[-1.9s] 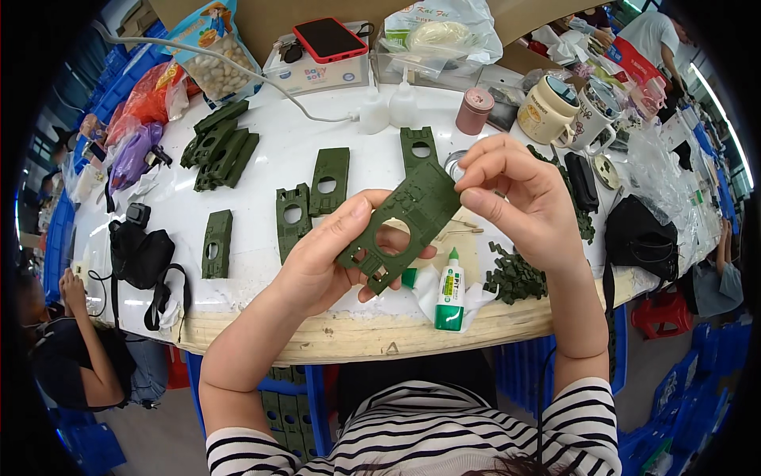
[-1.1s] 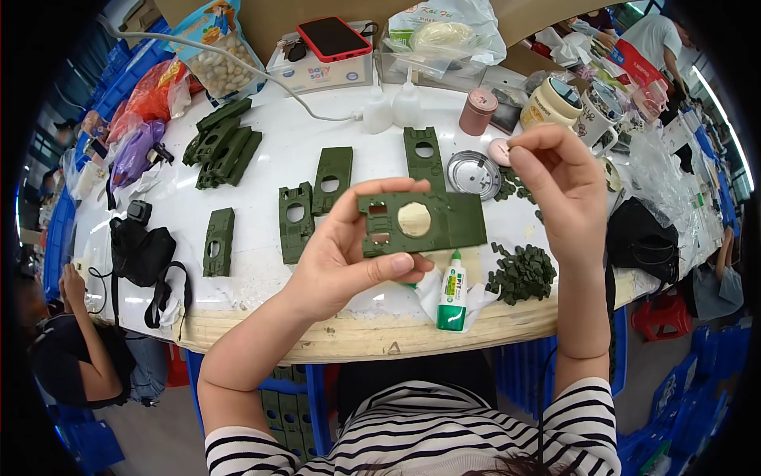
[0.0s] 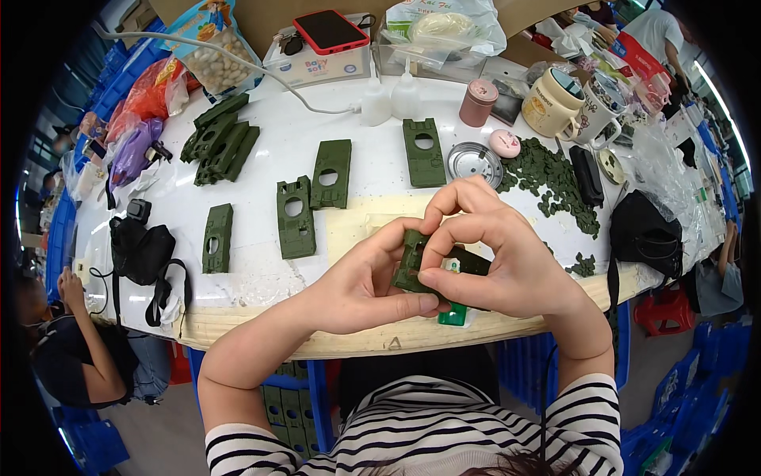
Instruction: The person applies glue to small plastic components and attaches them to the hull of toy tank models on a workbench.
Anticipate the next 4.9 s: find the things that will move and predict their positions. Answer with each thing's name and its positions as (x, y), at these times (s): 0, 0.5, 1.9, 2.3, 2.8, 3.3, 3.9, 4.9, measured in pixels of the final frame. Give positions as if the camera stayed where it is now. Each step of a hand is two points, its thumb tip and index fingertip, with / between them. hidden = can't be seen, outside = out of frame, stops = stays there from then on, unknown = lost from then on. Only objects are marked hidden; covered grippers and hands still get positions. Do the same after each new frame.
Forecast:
green toy tank hull: (445, 264) (446, 264) (439, 302) (414, 283) (425, 298) (424, 292) (406, 255) (392, 256)
small green plastic part: hidden hidden hidden hidden (579, 251) (578, 241) (445, 201) (450, 207)
left hand: (431, 305)/(446, 232) (434, 304)/(446, 233) (404, 306)/(438, 237) (404, 264)/(432, 234) (423, 284)/(441, 254) (418, 275)/(436, 249) (398, 241)/(414, 209) (402, 239)/(420, 216)
right hand: (436, 280)/(443, 272) (436, 279)/(444, 270) (481, 357)/(415, 227) (548, 235)/(552, 200) (582, 258)/(587, 253) (583, 246)/(582, 240) (457, 206)/(446, 191) (461, 211)/(453, 201)

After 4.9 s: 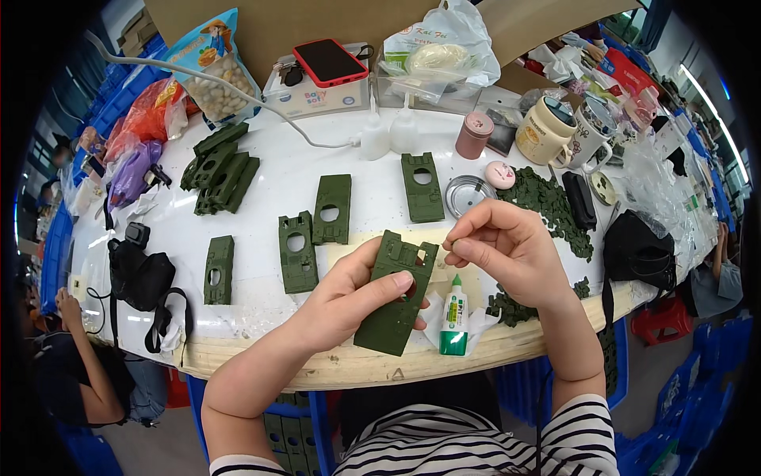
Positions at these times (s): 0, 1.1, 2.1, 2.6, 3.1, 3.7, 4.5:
green toy tank hull: (396, 293) (368, 228) (380, 242) (382, 243) (382, 244) (383, 250) (388, 255)
small green plastic part: (451, 245) (430, 274) (436, 267) (436, 267) (434, 265) (433, 267) hidden
left hand: (405, 277)/(421, 253) (387, 258)/(369, 187) (394, 269)/(389, 202) (394, 269)/(390, 200) (396, 273)/(389, 202) (399, 282)/(389, 204) (403, 287)/(399, 214)
right hand: (461, 249)/(453, 239) (444, 275)/(437, 267) (449, 274)/(452, 263) (446, 275)/(449, 263) (446, 272)/(450, 262) (446, 272)/(456, 263) (448, 273)/(471, 261)

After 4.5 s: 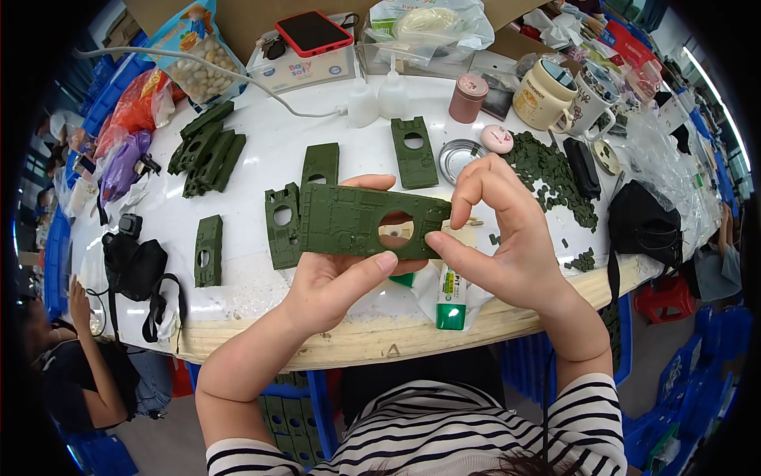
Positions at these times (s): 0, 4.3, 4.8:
green toy tank hull: (375, 221) (223, 246) (223, 246)
green toy tank hull: (283, 226) (291, 220) (299, 226)
left hand: (391, 256)/(386, 177) (298, 231)/(262, 224) (290, 261)/(271, 241)
right hand: (441, 240)/(466, 226) outside (461, 350)/(420, 281)

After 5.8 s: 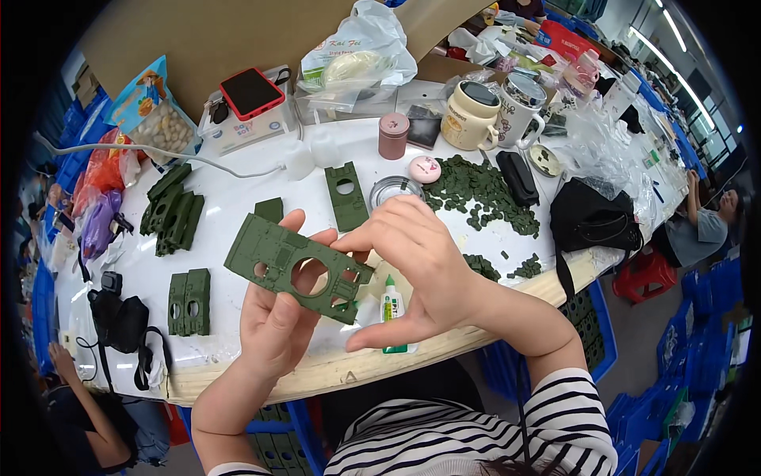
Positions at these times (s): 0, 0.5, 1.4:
green toy tank hull: (300, 269) (325, 287) (333, 287)
left hand: (288, 294)/(293, 215) (294, 275)/(337, 238) (308, 277)/(350, 254)
right hand: (347, 321)/(360, 258) (474, 198)/(473, 191) (460, 180)/(456, 174)

